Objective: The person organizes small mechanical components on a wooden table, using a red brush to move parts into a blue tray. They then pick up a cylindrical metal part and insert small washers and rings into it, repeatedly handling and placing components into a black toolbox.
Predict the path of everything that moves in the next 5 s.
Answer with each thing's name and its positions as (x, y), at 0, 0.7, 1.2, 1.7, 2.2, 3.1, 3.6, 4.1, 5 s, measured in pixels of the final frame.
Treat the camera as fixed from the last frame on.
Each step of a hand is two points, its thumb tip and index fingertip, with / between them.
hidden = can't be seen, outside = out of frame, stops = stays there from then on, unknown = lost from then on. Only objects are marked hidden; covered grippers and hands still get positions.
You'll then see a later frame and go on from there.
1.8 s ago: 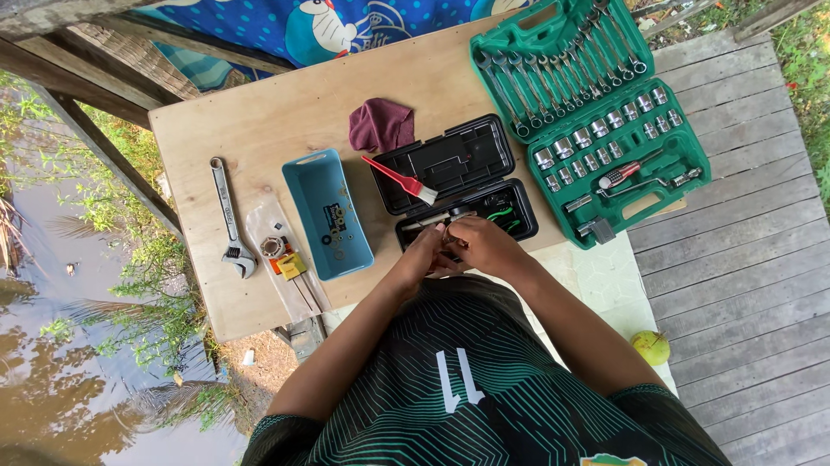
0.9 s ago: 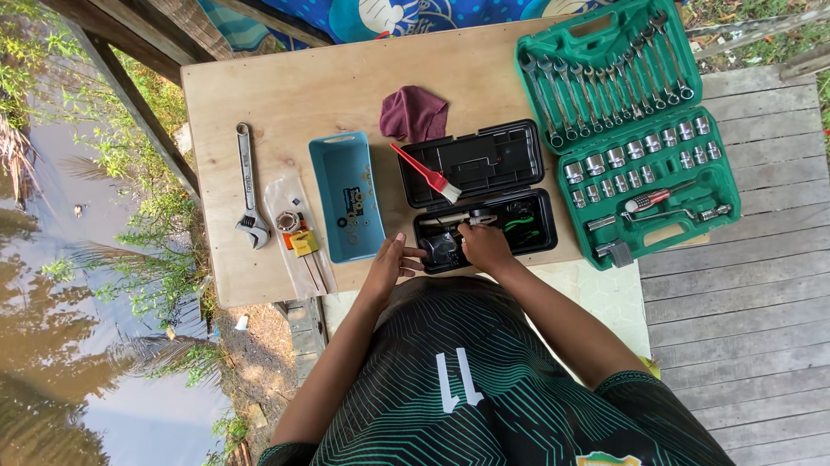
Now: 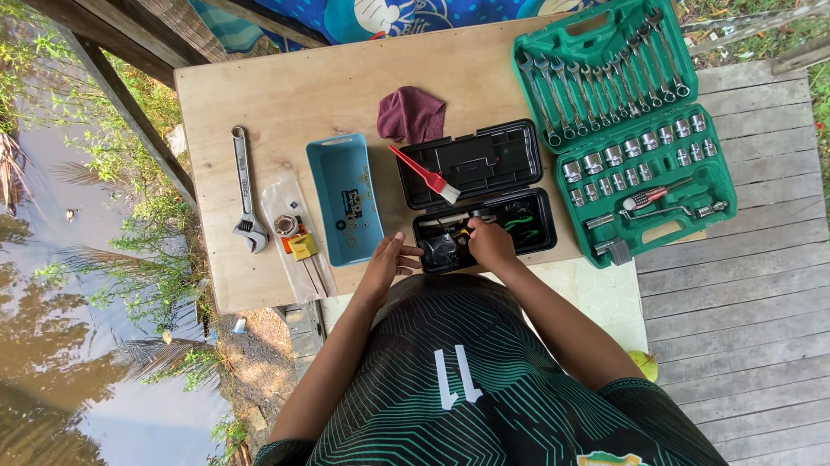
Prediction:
cylindrical metal part: (285, 225) (285, 225) (285, 225) (285, 225) (285, 225) (285, 225) (281, 228) (289, 225) (270, 233)
small black washer: hidden (469, 235) (470, 243) (473, 245) (461, 238) (397, 260) (401, 255) (380, 263) hidden
left hand: (399, 233)/(407, 240) (322, 220)/(338, 233) (340, 227)/(343, 223) (356, 219)/(355, 216) (358, 213)/(360, 201) (380, 247)/(379, 242) (286, 237)/(262, 227) (295, 235)/(274, 231) (276, 244)/(253, 224)
right hand: (474, 239)/(470, 224) (467, 237)/(471, 228) (472, 241)/(474, 234) (477, 250)/(477, 244) (462, 241)/(462, 234) (401, 261)/(401, 257) (405, 256)/(406, 254) (384, 264)/(386, 261) (353, 245)/(354, 249)

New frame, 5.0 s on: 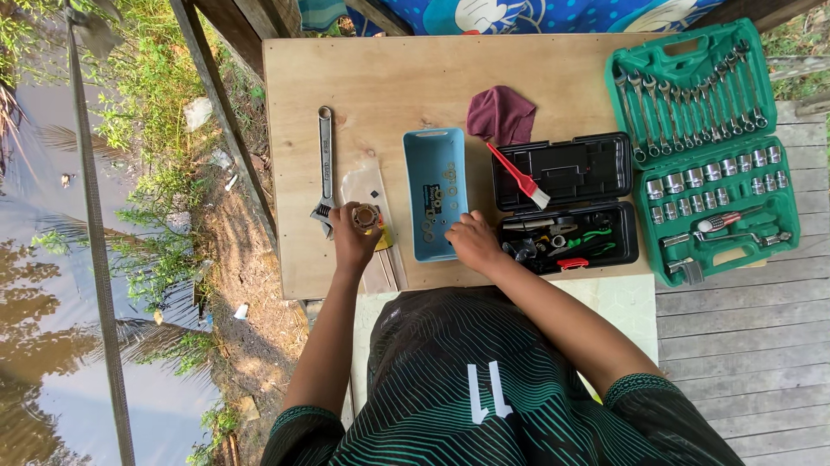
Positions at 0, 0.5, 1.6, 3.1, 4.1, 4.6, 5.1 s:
cylindrical metal part: (364, 216) (376, 272) (376, 291) (414, 270) (397, 267) (386, 284) (384, 286)
left hand: (375, 228)/(357, 205) (378, 284)/(380, 256) (365, 276)/(378, 273) (399, 246)/(424, 255) (379, 245)/(404, 252) (365, 263)/(391, 268) (362, 263)/(390, 270)
right hand: (456, 238)/(454, 242) (447, 239)/(449, 243) (434, 236)/(430, 237) (438, 274)/(434, 271) (455, 244)/(449, 239) (430, 229)/(427, 226) (430, 231)/(426, 230)

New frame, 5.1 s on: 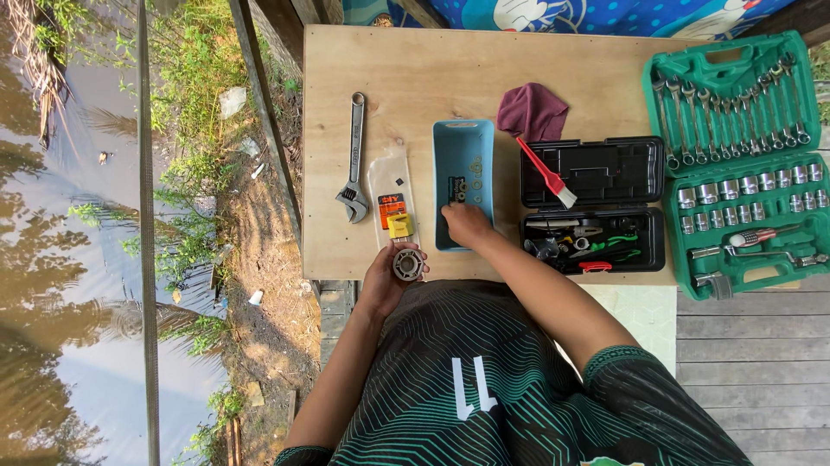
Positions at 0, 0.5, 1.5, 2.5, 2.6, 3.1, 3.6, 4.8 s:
cylindrical metal part: (407, 264) (427, 258) stops
left hand: (389, 239)/(414, 248) (414, 231)/(437, 242) (412, 237)/(431, 242) (404, 232)/(425, 240) (405, 231)/(426, 240) (412, 230)/(434, 241) (405, 228)/(429, 243) (403, 230)/(428, 243)
right hand: (454, 219)/(450, 218) (439, 260)/(439, 255) (476, 232)/(469, 224) (458, 228)/(460, 226) (452, 230)/(454, 227) (449, 239)/(446, 230) (472, 222)/(471, 213) (466, 218)/(461, 215)

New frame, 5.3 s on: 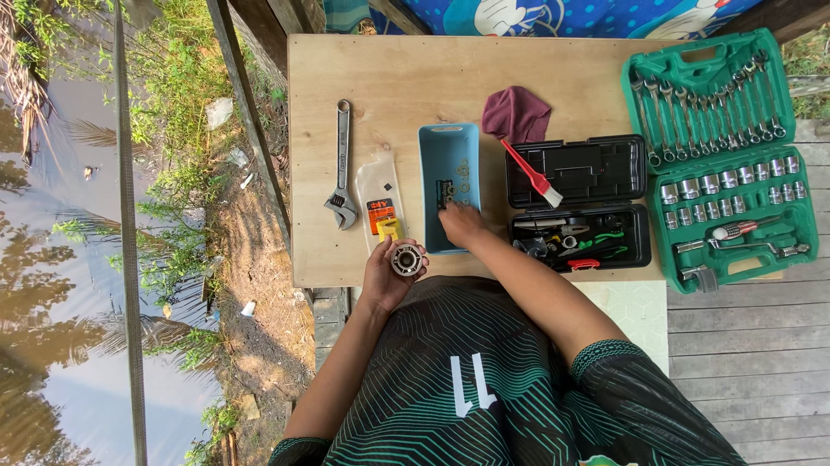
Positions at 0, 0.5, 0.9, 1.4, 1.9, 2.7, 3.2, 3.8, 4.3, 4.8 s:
right hand: (454, 222)/(449, 222) (430, 233)/(427, 229) (414, 255)/(417, 250) (452, 236)/(453, 235) (460, 223)/(458, 212) (459, 201)/(463, 201) (442, 219)/(447, 219) (460, 222)/(451, 224) (436, 242)/(430, 238) (446, 224)/(442, 216)

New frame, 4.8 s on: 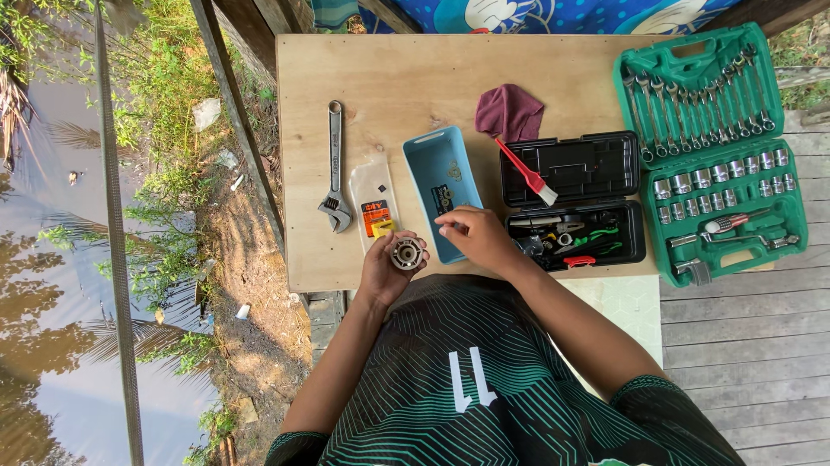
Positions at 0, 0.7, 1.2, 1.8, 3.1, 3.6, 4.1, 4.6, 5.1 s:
cylindrical metal part: (405, 254) (402, 260) (401, 260) (395, 268) (440, 255) (509, 239) (520, 252) (506, 238) (447, 245)
left hand: (390, 231)/(411, 237) (391, 237)/(408, 243) (390, 238)/(407, 244) (382, 247)/(400, 252) (429, 232)/(446, 239) (496, 214)/(515, 222) (512, 230)/(528, 235) (490, 215)/(509, 222) (434, 222)/(453, 229)
right hand: (442, 229)/(438, 221) (452, 210)/(450, 182) (450, 217)/(444, 205) (441, 207)/(440, 205) (540, 235)/(527, 233) (564, 234)/(550, 230) (545, 259)/(542, 249) (569, 226)/(563, 214) (498, 218)/(495, 211)

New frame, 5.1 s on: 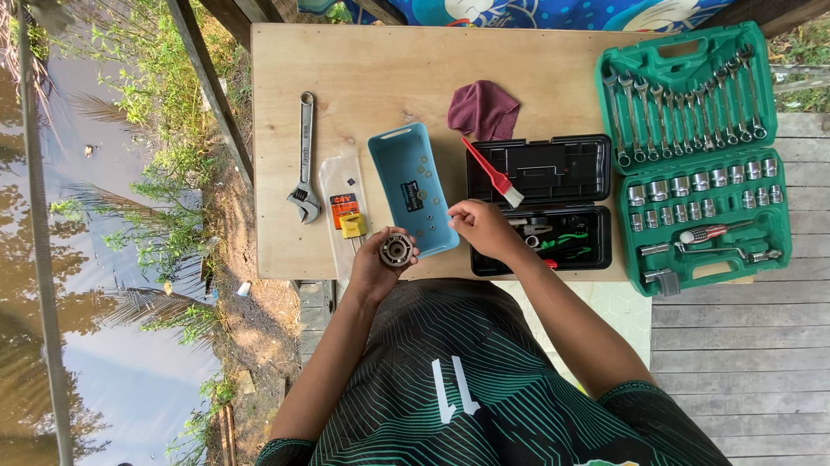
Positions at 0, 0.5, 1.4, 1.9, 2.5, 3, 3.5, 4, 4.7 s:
cylindrical metal part: (396, 250) (342, 270) (344, 267) (403, 262) (384, 272) (345, 276) (324, 276) (330, 275) (401, 254)
left hand: (384, 226)/(402, 234) (331, 251)/(347, 254) (334, 248)/(350, 250) (396, 238)/(413, 246) (374, 248)/(392, 255) (336, 253)/(353, 260) (318, 252)/(333, 260) (320, 253)/(338, 258) (391, 229)/(409, 236)
right hand: (450, 224)/(451, 217) (409, 205)/(408, 193) (414, 235)/(412, 240) (427, 265)/(424, 258) (457, 255)/(460, 248) (410, 246)/(407, 239) (413, 241)/(413, 243) (406, 244)/(406, 240) (472, 227)/(459, 223)

